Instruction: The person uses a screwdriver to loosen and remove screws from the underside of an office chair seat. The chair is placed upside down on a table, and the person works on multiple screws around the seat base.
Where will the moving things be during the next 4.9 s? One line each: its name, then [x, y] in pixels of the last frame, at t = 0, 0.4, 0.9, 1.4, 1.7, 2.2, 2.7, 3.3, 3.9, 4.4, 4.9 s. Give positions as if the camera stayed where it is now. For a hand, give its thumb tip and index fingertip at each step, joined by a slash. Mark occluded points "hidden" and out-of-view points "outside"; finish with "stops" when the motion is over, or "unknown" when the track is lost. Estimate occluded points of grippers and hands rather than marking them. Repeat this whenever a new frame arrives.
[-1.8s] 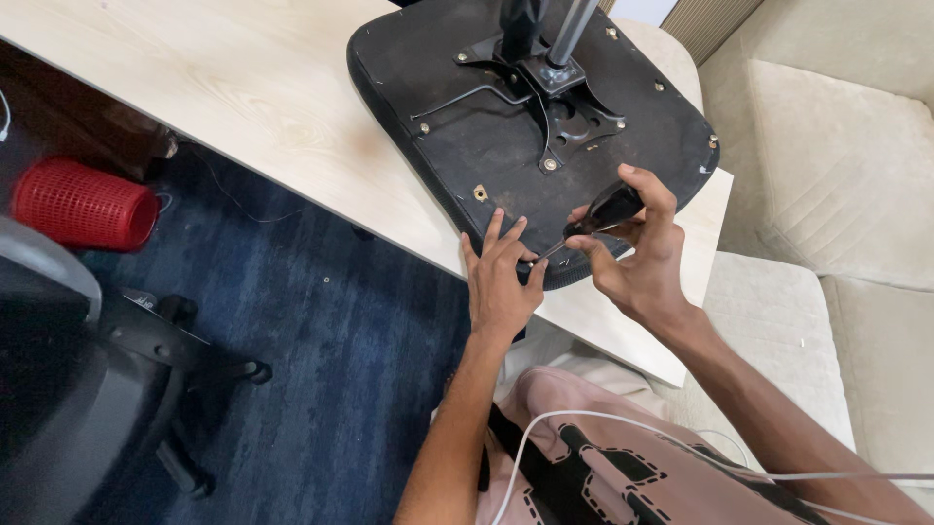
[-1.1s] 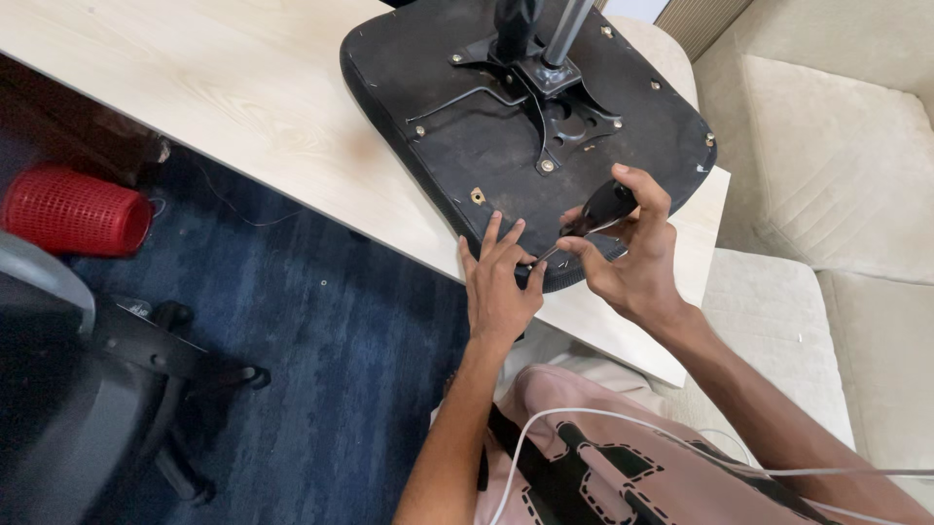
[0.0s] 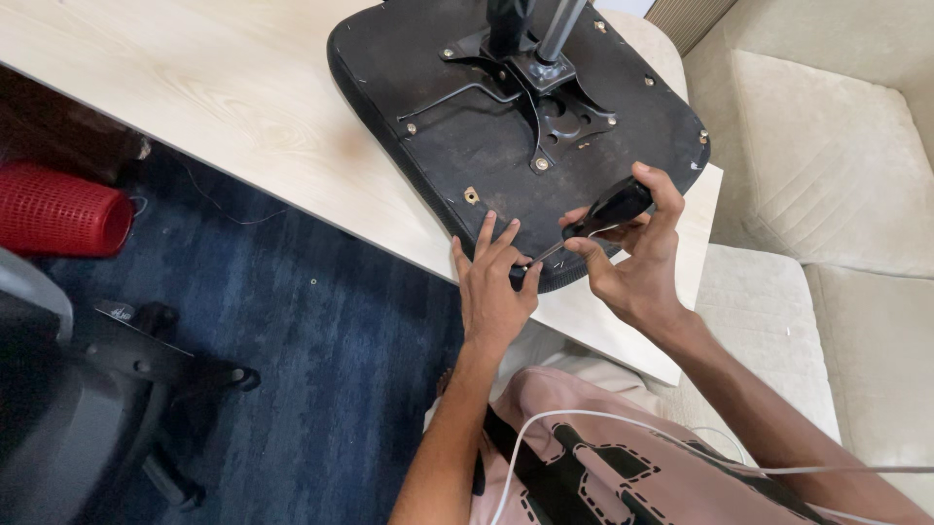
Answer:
right hand: [570, 235]/[630, 167] [549, 247]/[617, 181] [554, 245]/[620, 176] [552, 245]/[611, 176] [562, 245]/[615, 176] [558, 244]/[613, 171] [552, 243]/[605, 169] [558, 247]/[610, 171] [560, 247]/[612, 176] [564, 243]/[624, 172] [556, 234]/[620, 161]

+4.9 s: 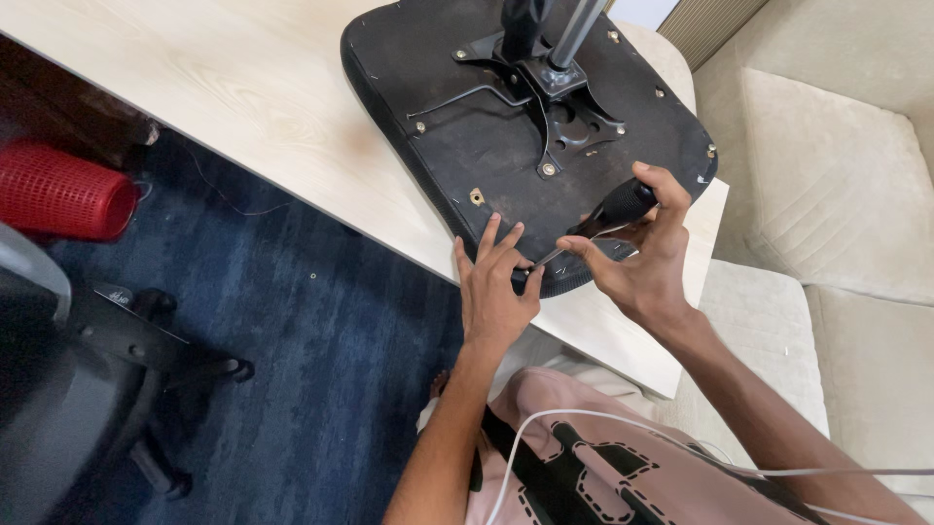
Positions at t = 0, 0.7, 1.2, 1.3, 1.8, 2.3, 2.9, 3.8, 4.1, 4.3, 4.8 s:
black-handled screwdriver: [598, 222] [594, 228] [590, 227] [591, 227] [601, 231] [596, 233] [599, 237] [597, 234] [603, 234] [597, 236] [717, 222]
left hand: [539, 273]/[530, 276] [538, 272]/[530, 275] [540, 272]/[530, 275] [540, 272]/[530, 275] [539, 274]/[530, 277] [539, 273]/[528, 276] [539, 276]/[530, 276] [539, 280]/[529, 280] [541, 279]/[531, 282] [543, 280]/[533, 283] [482, 199]/[456, 171]
right hand: [565, 236]/[633, 166] [571, 249]/[624, 183] [564, 248]/[618, 182] [571, 251]/[615, 184] [577, 254]/[633, 192] [564, 253]/[625, 189] [570, 259]/[627, 197] [571, 254]/[629, 190] [576, 257]/[634, 200] [571, 256]/[628, 195] [690, 210]/[712, 168]

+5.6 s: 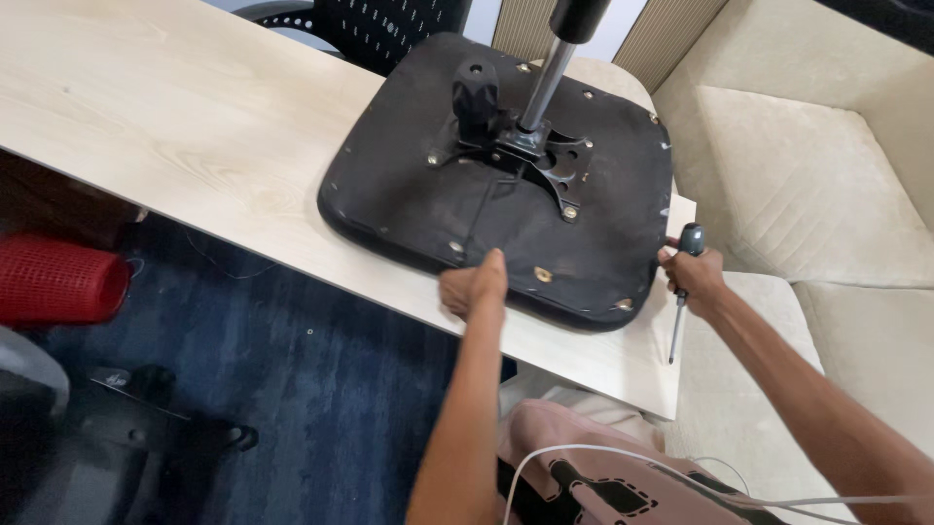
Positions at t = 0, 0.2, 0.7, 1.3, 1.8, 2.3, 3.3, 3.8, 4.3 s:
black-handled screwdriver: [686, 273] [710, 248] [669, 295] [652, 285] [639, 275] [689, 237] [634, 239] [640, 237] [625, 235]
black office chair seat with metal post: [504, 179] [510, 193] [504, 194] [513, 201] [503, 197] stops
left hand: [499, 253]/[476, 279] [548, 289]/[530, 317] [385, 229]/[326, 227] [451, 288]/[381, 306] [576, 301]/[566, 274] [568, 295]/[565, 278] [568, 290]/[562, 270] [567, 280]/[568, 274] [571, 282]/[567, 274]
right hand: [659, 251]/[662, 248] [677, 227]/[681, 221] [627, 287]/[629, 288] [603, 275]/[612, 268] [604, 275]/[619, 270] [694, 217]/[696, 192] [630, 235]/[670, 208] [634, 232]/[672, 210] [614, 234]/[647, 204]

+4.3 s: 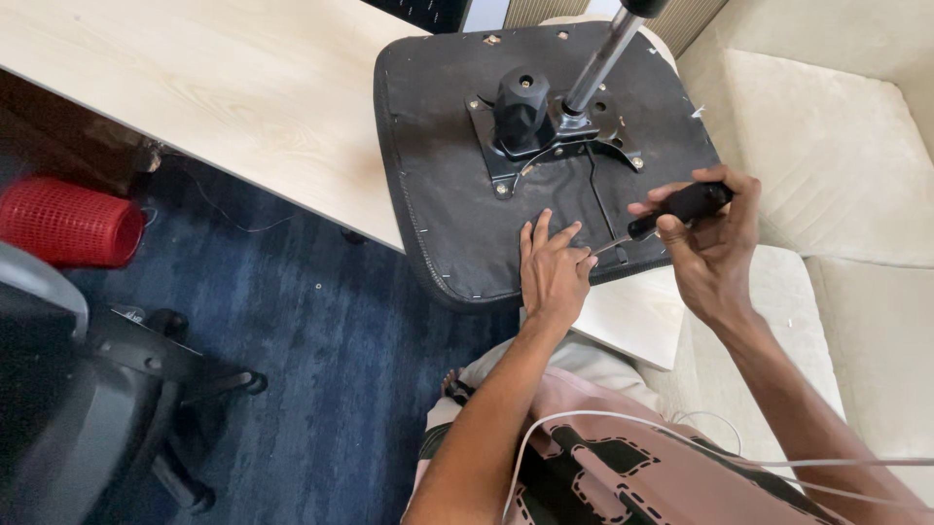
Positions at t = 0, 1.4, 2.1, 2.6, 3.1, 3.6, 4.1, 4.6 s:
black-handled screwdriver: [668, 214] [645, 228] [647, 223] [658, 222] [649, 223] [650, 220] stops
right hand: [656, 212]/[696, 183] [682, 217]/[666, 186] [694, 205]/[669, 187] [691, 208]/[684, 186] [694, 207]/[676, 186] [684, 202]/[682, 179] [688, 204]/[691, 177] [684, 203]/[691, 174]

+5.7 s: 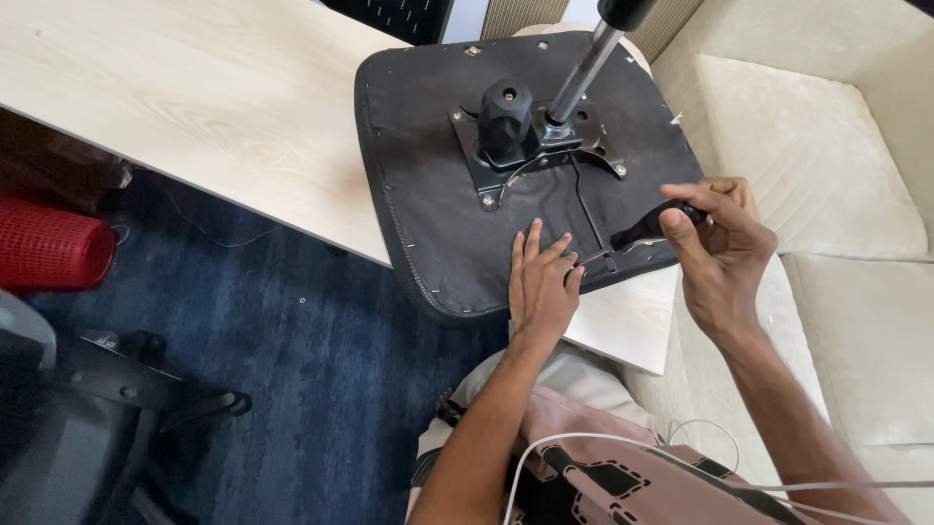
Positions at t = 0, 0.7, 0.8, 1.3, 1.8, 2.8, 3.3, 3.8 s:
right hand: [666, 213]/[670, 192] [674, 214]/[677, 176] [687, 231]/[673, 191] [666, 220]/[670, 190] [669, 216]/[670, 195] [688, 220]/[662, 194] [656, 206]/[673, 178] [676, 211]/[672, 190]

